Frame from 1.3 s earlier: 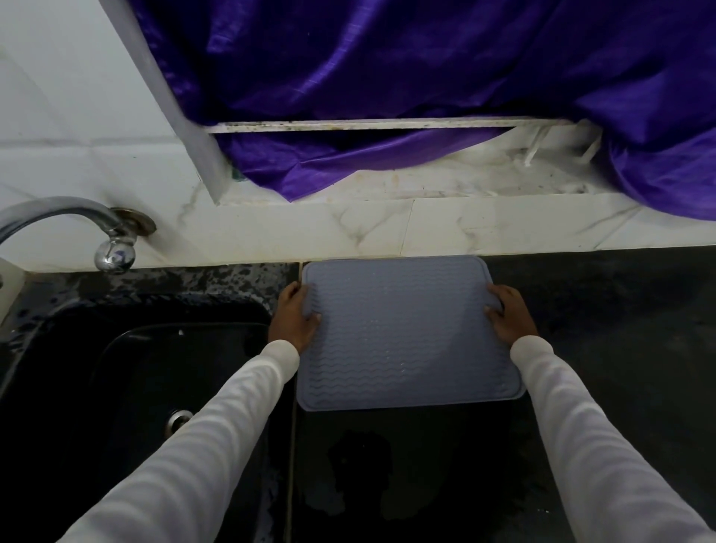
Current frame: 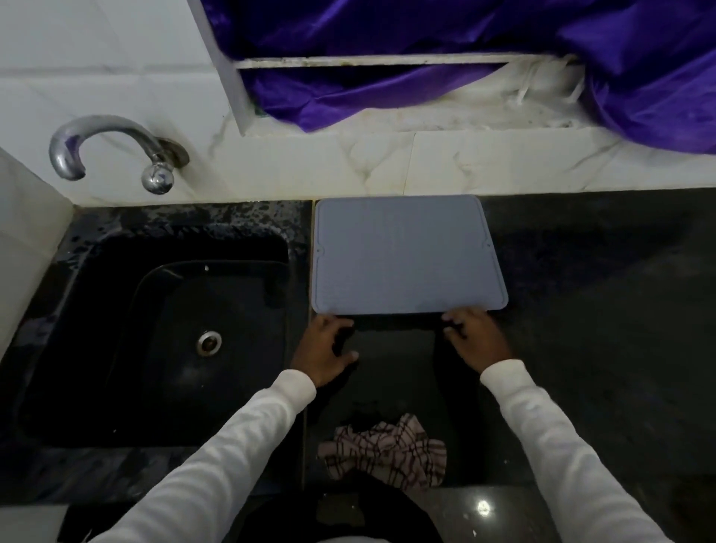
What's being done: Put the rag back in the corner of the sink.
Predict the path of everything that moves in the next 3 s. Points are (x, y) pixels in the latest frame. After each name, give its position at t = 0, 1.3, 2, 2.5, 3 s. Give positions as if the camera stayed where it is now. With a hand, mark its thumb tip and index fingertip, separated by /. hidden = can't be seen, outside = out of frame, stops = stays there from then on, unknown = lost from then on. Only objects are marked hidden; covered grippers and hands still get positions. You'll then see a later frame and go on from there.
checked cloth rag: (385, 452) (308, 309) (23, 372) outside outside
left hand: (357, 356)/(350, 325) (292, 322)/(274, 292) (1, 412)/outside outside outside
right hand: (448, 333)/(445, 322) (315, 313)/(315, 290) (48, 357)/(30, 320) (12, 321)/outside (20, 323)/outside

